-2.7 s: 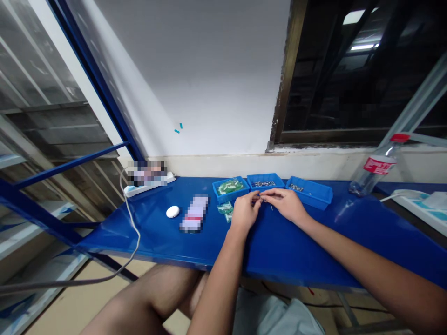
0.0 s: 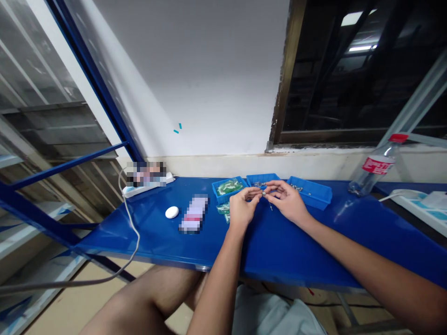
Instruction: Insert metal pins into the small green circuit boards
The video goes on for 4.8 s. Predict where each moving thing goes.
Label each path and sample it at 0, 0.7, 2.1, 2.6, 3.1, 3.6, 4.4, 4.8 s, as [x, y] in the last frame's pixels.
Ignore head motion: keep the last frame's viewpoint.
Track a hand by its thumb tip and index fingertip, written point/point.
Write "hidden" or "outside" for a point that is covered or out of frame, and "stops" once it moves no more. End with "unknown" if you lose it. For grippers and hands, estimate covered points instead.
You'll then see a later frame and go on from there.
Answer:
small metal pin: [263, 193] [277, 184] hidden hidden hidden hidden hidden hidden
left hand: [260, 195]/[261, 191] [266, 203]/[269, 196] [261, 197]/[259, 190] [263, 196]/[263, 195] [262, 205]/[266, 205] [262, 197]/[264, 197] [258, 190]/[253, 196] [263, 194]/[266, 195]
right hand: [265, 195]/[267, 186] [279, 185]/[275, 182] [267, 200]/[259, 191] [263, 199]/[261, 195] [261, 202]/[265, 204] [267, 191]/[268, 199] [260, 205]/[257, 202] [263, 198]/[259, 200]

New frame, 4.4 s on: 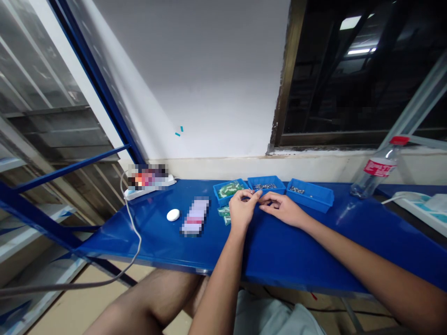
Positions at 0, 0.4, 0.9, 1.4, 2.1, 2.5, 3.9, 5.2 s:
left hand: [260, 192]/[255, 199] [265, 196]/[268, 197] [268, 199]/[271, 194] [252, 191]/[255, 189] [254, 193]/[257, 191] [254, 193]/[258, 191] [258, 196]/[262, 194] [260, 202]/[264, 199]
right hand: [262, 207]/[259, 205] [265, 201]/[261, 202] [266, 199]/[264, 200] [265, 192]/[265, 198] [255, 209]/[247, 202] [257, 209]/[250, 202] [267, 204]/[262, 205] [265, 202]/[263, 197]

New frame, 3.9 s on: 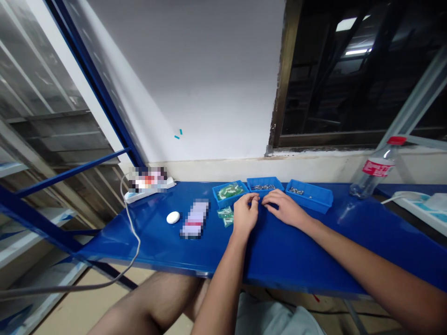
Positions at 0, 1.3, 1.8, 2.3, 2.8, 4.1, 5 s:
left hand: [257, 197]/[261, 195] [259, 203]/[264, 200] [263, 200]/[265, 201] [259, 206]/[263, 201] [266, 200]/[266, 202] [265, 202]/[259, 188] [260, 198]/[260, 194]

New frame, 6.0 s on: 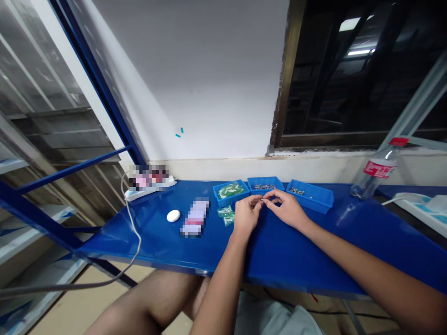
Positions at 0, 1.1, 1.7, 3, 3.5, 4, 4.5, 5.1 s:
right hand: [265, 200]/[264, 200] [264, 201]/[263, 199] [267, 202]/[263, 201] [272, 197]/[269, 192] [282, 194]/[275, 193] [269, 202]/[264, 200] [265, 200]/[265, 196] [267, 203]/[263, 201]

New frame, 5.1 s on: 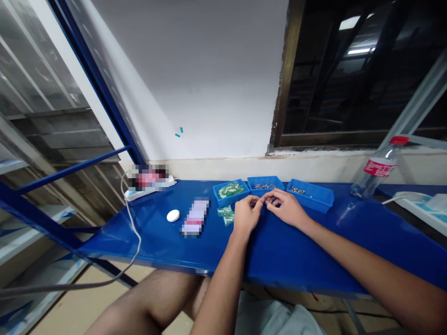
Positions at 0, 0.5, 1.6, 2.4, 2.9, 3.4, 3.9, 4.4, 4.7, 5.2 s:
small green circuit board: [226, 214] [226, 214] [226, 214] [222, 210] [233, 216] [248, 209] [263, 201] stops
left hand: [264, 200]/[264, 202] [262, 204]/[264, 201] [258, 198]/[261, 195] [241, 212]/[243, 211] [247, 227]/[252, 220] [257, 204]/[263, 200] [257, 204]/[259, 189] [256, 202]/[259, 199] [258, 200]/[260, 199] [263, 207]/[261, 197]
right hand: [267, 202]/[263, 201] [265, 201]/[264, 199] [295, 187]/[293, 186] [276, 194]/[277, 194] [272, 197]/[273, 197] [259, 214]/[252, 199] [263, 199]/[266, 194] [270, 189]/[263, 196] [261, 202]/[258, 195] [264, 197]/[261, 197]

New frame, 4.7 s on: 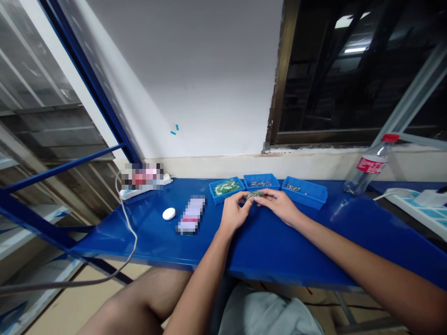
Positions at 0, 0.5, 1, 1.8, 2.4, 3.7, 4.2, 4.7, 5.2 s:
small green circuit board: [251, 197] [255, 199] [245, 196] [252, 199] [256, 194] [233, 209] [233, 209] [242, 213] [259, 200]
left hand: [253, 198]/[255, 197] [258, 205]/[256, 195] [254, 199]/[248, 194] [261, 206]/[258, 196] [253, 198]/[250, 192] [229, 188]/[233, 181] [225, 191]/[226, 190] [231, 192]/[232, 184] [251, 203]/[251, 195]
right hand: [257, 199]/[254, 193] [259, 195]/[256, 195] [260, 195]/[252, 197] [259, 196]/[258, 194] [259, 196]/[262, 192] [256, 198]/[255, 197] [247, 219]/[238, 210] [246, 220]/[238, 209] [254, 203]/[250, 202]

